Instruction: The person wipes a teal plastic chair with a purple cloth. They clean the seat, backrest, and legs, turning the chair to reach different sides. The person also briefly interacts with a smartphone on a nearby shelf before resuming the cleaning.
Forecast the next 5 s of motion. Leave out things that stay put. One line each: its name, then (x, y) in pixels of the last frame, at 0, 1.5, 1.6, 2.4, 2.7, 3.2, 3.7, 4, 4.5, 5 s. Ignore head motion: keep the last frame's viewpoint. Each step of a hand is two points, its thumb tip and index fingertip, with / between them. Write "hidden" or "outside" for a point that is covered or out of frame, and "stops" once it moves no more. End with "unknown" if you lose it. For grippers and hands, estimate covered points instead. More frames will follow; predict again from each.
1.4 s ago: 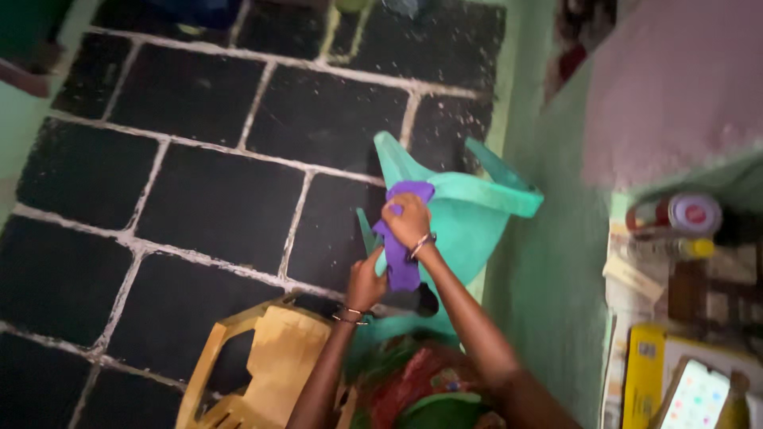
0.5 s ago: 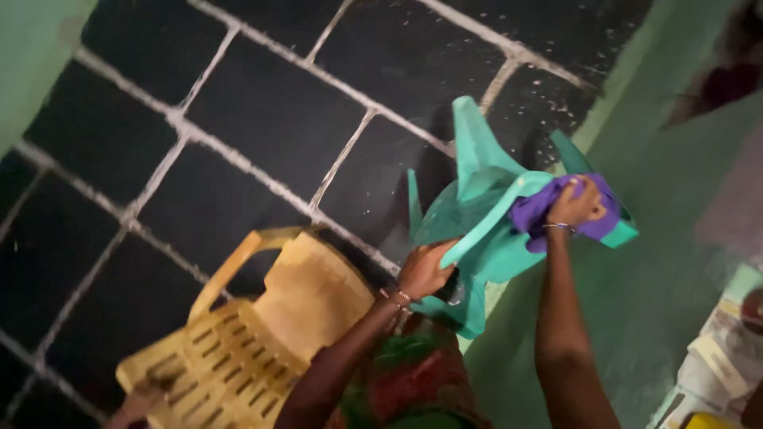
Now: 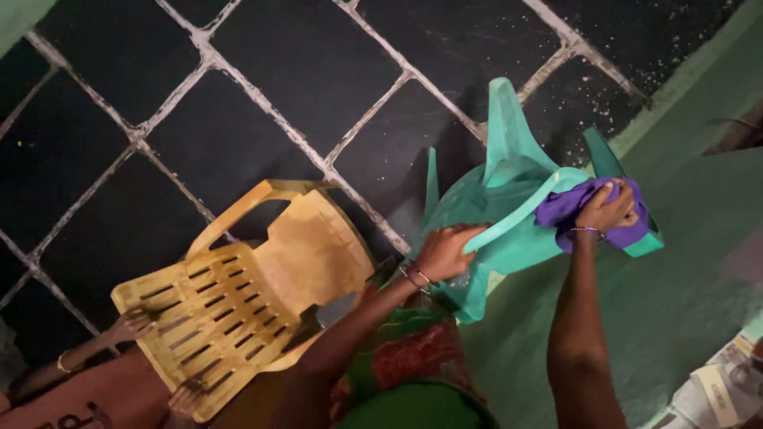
teal plastic chair: (513, 226) (547, 243) (549, 243) (567, 244) (569, 242) (555, 252) (559, 268) stops
purple cloth: (593, 211) (543, 188) (528, 200) (608, 215) (630, 265) (648, 251) (561, 215) (576, 243) (577, 221) (576, 231)
left hand: (471, 250)/(492, 224) (483, 249)/(497, 224) (482, 247)/(496, 221) (479, 261)/(496, 239) (483, 264)/(503, 241) (486, 259)/(501, 235) (512, 248)/(527, 222) (513, 237)/(527, 224) (510, 255)/(530, 230) (551, 254)/(554, 228)
right hand: (610, 180)/(620, 178) (552, 189)/(552, 181) (538, 204)/(538, 195) (614, 200)/(618, 197) (660, 251)/(666, 252) (627, 211)/(637, 209) (588, 207)/(574, 204) (548, 253)/(547, 246) (621, 192)/(617, 185) (584, 203)/(602, 194)

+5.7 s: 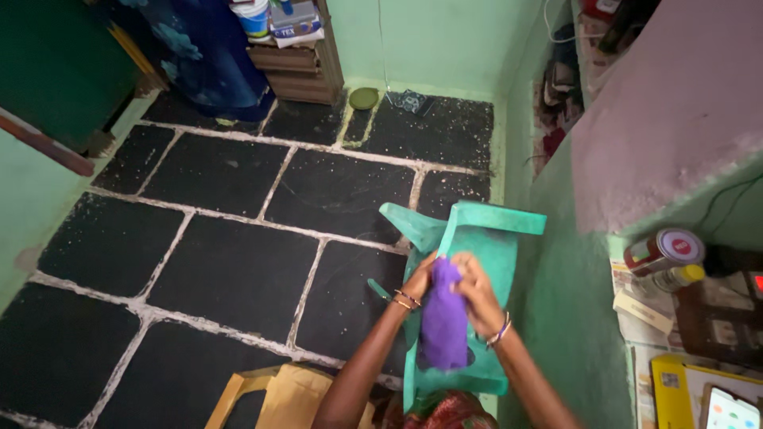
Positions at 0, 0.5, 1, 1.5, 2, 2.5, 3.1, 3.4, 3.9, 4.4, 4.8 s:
teal plastic chair: (459, 286) (463, 297) (451, 294) (440, 294) (441, 290) (440, 287) (445, 285) (454, 284) (460, 285) (465, 289) (465, 292)
purple cloth: (444, 317) (435, 273) (429, 304) (436, 406) (426, 284) (432, 361) (478, 377) (432, 325) outside outside outside
left hand: (443, 256)/(451, 249) (426, 254)/(438, 250) (439, 246)/(446, 245) (430, 246)/(433, 234) (427, 244)/(434, 240) (428, 248)/(429, 243) (435, 258)/(433, 244) (429, 264)/(428, 256) (423, 269)/(425, 252) (425, 267)/(428, 253) (428, 269)/(433, 255)
right hand: (453, 288)/(453, 266) (438, 258)/(443, 238) (424, 305)/(445, 281) (424, 393)/(427, 364) (427, 278)/(437, 261) (438, 355)/(439, 337) (498, 339)/(487, 335) (452, 303)/(443, 296) (584, 415)/(617, 420) outside outside

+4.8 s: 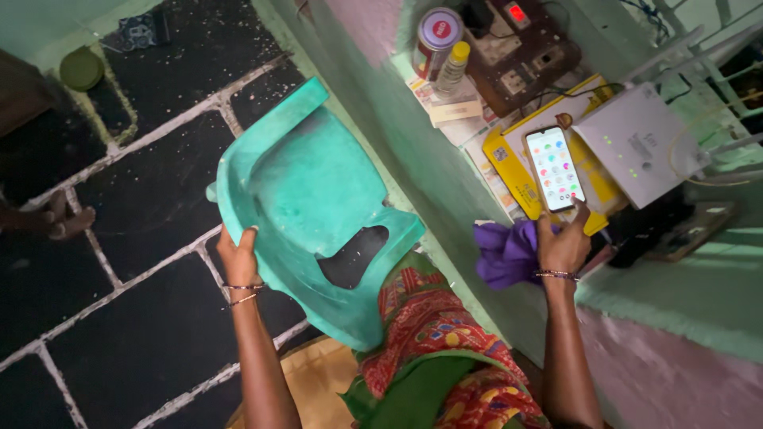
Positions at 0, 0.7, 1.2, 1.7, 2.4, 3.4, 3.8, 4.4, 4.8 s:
teal plastic chair: (304, 214) (307, 210) (306, 211) (307, 208) (305, 208) (303, 208) (310, 203) (330, 204) (320, 206)
purple cloth: (510, 254) (509, 258) (507, 261) (508, 261) (508, 260) (345, 241) (316, 259) (295, 207) (307, 261)
left hand: (253, 229)/(246, 213) (251, 225)/(244, 207) (250, 222)/(243, 203) (249, 222)/(243, 203) (246, 220)/(239, 199) (252, 218)/(246, 204) (256, 231)/(253, 220) (274, 240)/(273, 228) (278, 244)/(274, 233)
right hand: (543, 214)/(577, 199) (540, 217)/(573, 200) (538, 220)/(569, 204) (539, 222)/(571, 204) (540, 220)/(571, 203) (352, 193)/(339, 199) (294, 289)/(285, 267) (281, 234)/(277, 205) (287, 276)/(284, 247)

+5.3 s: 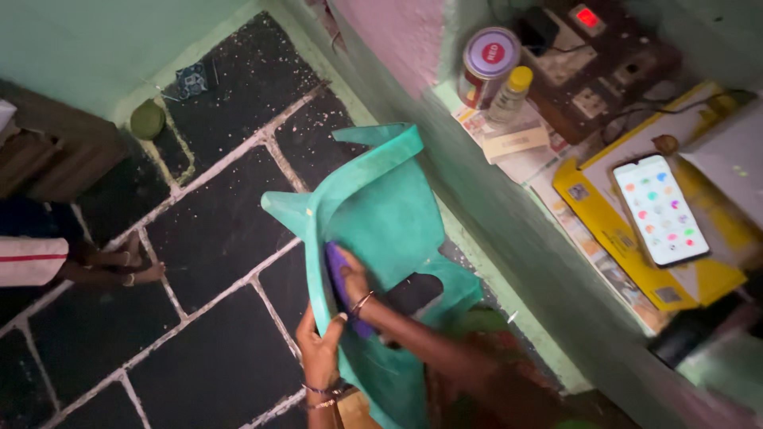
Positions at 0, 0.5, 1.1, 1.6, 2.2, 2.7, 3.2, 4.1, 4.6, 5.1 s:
teal plastic chair: (370, 256) (355, 246) (330, 253) (347, 244) (350, 264) (356, 258) (359, 267) (362, 268) (362, 269) (366, 283)
purple cloth: (345, 284) (342, 221) (417, 235) (378, 300) (336, 317) (313, 296) (324, 235) (339, 220) (367, 191) (428, 169)
left hand: (341, 317)/(331, 294) (338, 356)/(321, 330) (298, 370)/(284, 340) (312, 310)/(301, 290) (285, 281)/(308, 262) (293, 300)/(312, 274) (346, 328)/(337, 304) (341, 343)/(336, 318) (340, 346)/(334, 323) (336, 347)/(329, 320)
right hand: (343, 267)/(336, 247) (305, 237)/(297, 229) (390, 230)/(390, 234) (369, 279)/(355, 270) (336, 342)/(318, 316) (307, 307)/(285, 295) (307, 228)/(298, 230) (309, 215)/(303, 210) (340, 186)/(341, 174) (417, 158)/(417, 143)

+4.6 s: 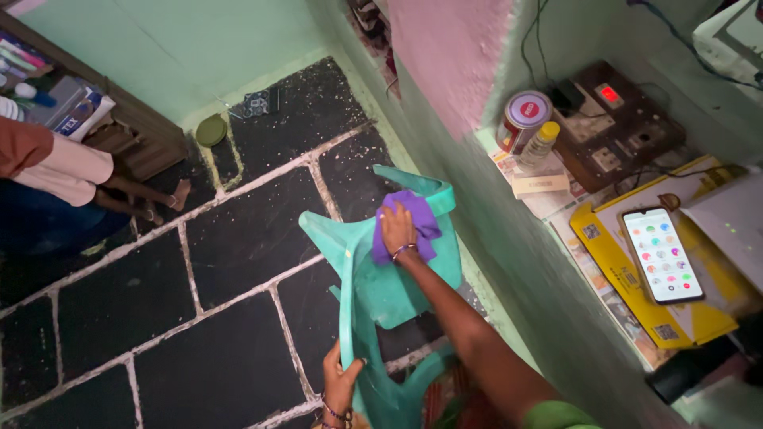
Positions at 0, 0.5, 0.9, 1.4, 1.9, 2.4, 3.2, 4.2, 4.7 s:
teal plastic chair: (391, 292) (394, 304) (390, 309) (391, 306) (392, 304) (405, 306) (411, 309) (414, 309) (402, 301)
purple cloth: (404, 225) (460, 215) (392, 265) (352, 298) (345, 296) (360, 294) (374, 291) (376, 285) (366, 286)
left hand: (361, 360)/(358, 337) (359, 359)/(355, 333) (353, 348)/(351, 319) (355, 337)/(353, 313) (362, 342)/(361, 319) (374, 347)/(370, 320) (385, 350)/(382, 322) (389, 351)/(379, 324) (371, 354)/(364, 323)
right hand: (382, 217)/(383, 207) (452, 204)/(454, 191) (397, 242)/(399, 221) (348, 304)/(329, 280) (350, 299)/(328, 285) (362, 287)/(342, 275) (377, 287)/(359, 270) (378, 283)/(358, 272) (364, 279)/(346, 268)

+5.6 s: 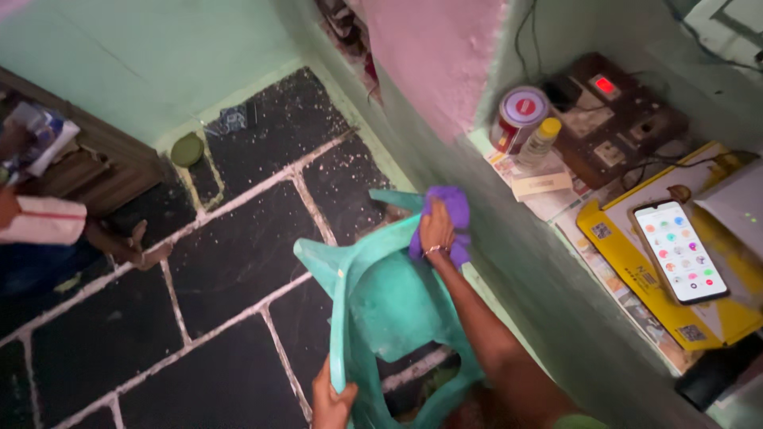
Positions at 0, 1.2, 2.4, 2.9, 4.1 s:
teal plastic chair: (387, 316) (364, 298) (369, 312) (391, 328) (393, 318)
purple cloth: (444, 223) (417, 270) (459, 351) (456, 385) (374, 362)
left hand: (352, 385)/(343, 349) (318, 376)/(314, 332) (316, 365)/(310, 329) (336, 320)/(332, 296) (321, 291)/(327, 286)
right hand: (429, 216)/(433, 198) (387, 268)/(406, 246) (431, 351)/(430, 349) (421, 417)/(407, 405) (365, 406)/(360, 363)

